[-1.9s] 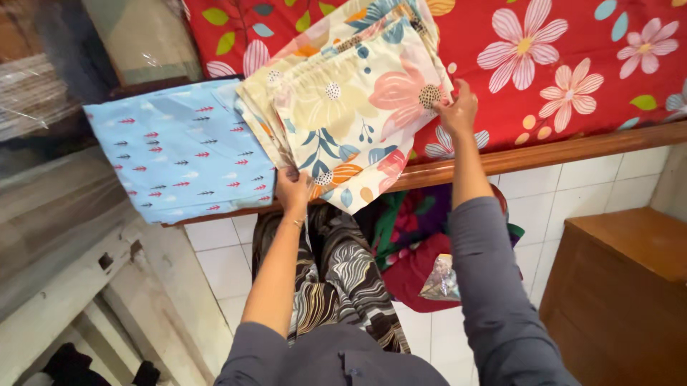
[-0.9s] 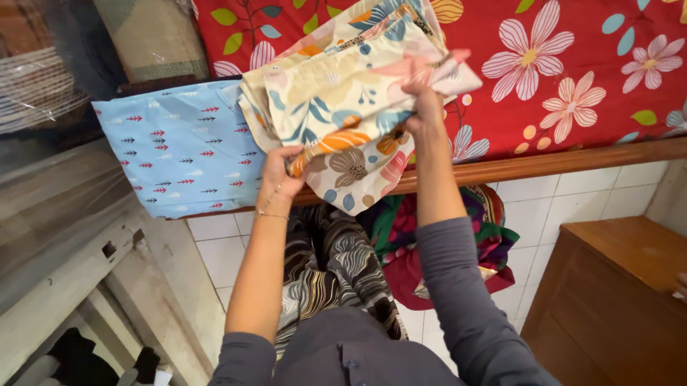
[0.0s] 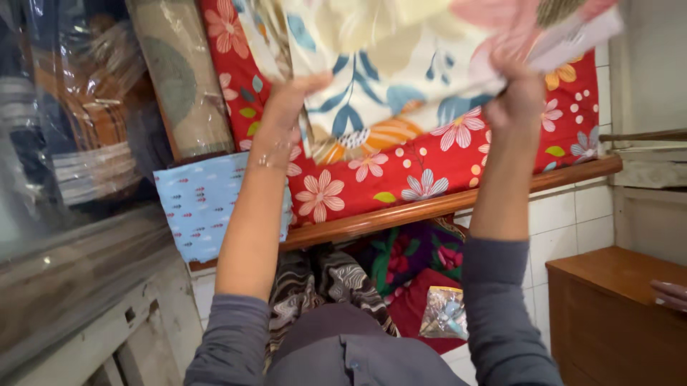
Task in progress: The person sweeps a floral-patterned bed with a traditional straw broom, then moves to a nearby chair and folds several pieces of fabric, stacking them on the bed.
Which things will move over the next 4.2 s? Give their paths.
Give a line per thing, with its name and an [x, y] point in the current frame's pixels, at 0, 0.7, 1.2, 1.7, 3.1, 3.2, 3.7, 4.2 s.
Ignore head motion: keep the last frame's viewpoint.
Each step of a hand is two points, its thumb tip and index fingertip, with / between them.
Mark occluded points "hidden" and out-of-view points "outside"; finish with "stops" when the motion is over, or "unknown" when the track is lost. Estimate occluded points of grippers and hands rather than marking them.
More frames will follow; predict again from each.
cream floral sheet: [403, 59] [353, 164] [341, 111] [338, 97] [267, 76] [238, 83] [234, 103] [232, 98]
left hand: [325, 82]/[326, 68] [306, 212]/[306, 207] [281, 153]/[275, 147] [310, 114]/[284, 94] [210, 104]/[207, 100] [183, 113]/[182, 113] [177, 132]/[178, 142] [196, 152]/[175, 139]
right hand: [498, 58]/[501, 34] [401, 213]/[406, 204] [395, 123]/[394, 124] [366, 90]/[373, 77] [335, 98]/[338, 87] [311, 102]/[314, 90] [310, 117]/[310, 114] [323, 142]/[331, 127]

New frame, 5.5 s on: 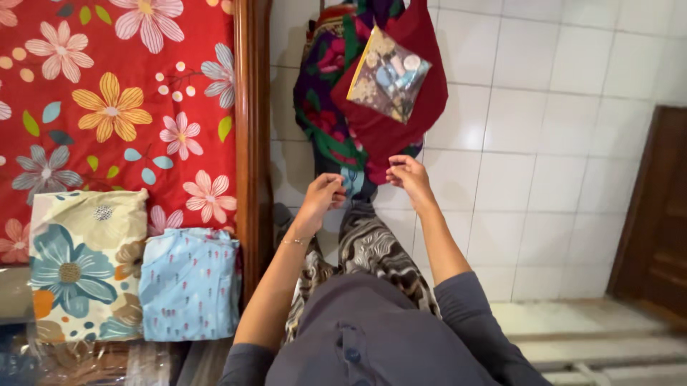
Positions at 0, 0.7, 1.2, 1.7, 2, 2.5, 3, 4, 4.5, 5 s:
clear and yellow zip pouch: [388, 75] [385, 77] [400, 66] [400, 47] outside outside outside stops
dark red cloth: [392, 118] [392, 118] [392, 118] [392, 118] [392, 118] [392, 118] [392, 118] [415, 100] [396, 149] [335, 183]
black cloth: hidden hidden hidden hidden hidden hidden hidden [419, 85] [433, 100] [374, 128]
left hand: [338, 180]/[343, 180] [348, 110]/[328, 97] [373, 97]/[372, 98] [409, 72]/[404, 73] [321, 9]/[319, 13] outside outside [409, 137]/[399, 114] [409, 165]/[405, 150] [340, 218]/[331, 193]
right hand: [394, 166]/[391, 159] [424, 116]/[419, 112] [414, 103]/[409, 103] [394, 62]/[394, 73] [324, 14]/[329, 26] outside outside [429, 114]/[418, 105] [429, 116]/[450, 125] [383, 98]/[380, 117]

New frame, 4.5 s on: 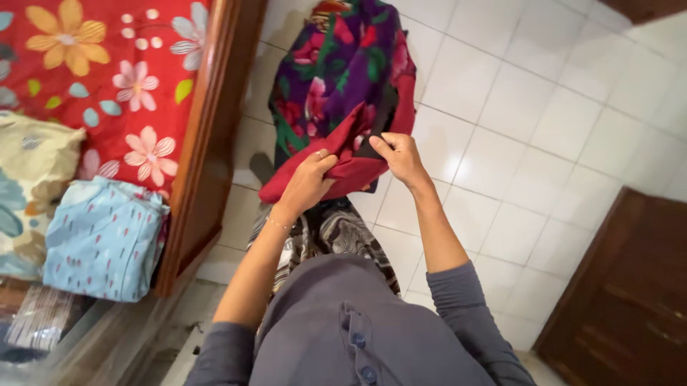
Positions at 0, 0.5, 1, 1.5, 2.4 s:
dark red cloth: [343, 161] [254, 186] [26, 341] [124, 297] [102, 306]
black cloth: [378, 123] [296, 135] [187, 159] [128, 153] [125, 218]
left hand: [336, 182]/[335, 166] [239, 216]/[233, 189] outside [72, 272]/[67, 265] [99, 277]/[76, 262]
right hand: [370, 138]/[389, 153] [309, 107]/[305, 126] [189, 89]/[196, 82] [156, 129]/[138, 105] [182, 179]/[162, 172]

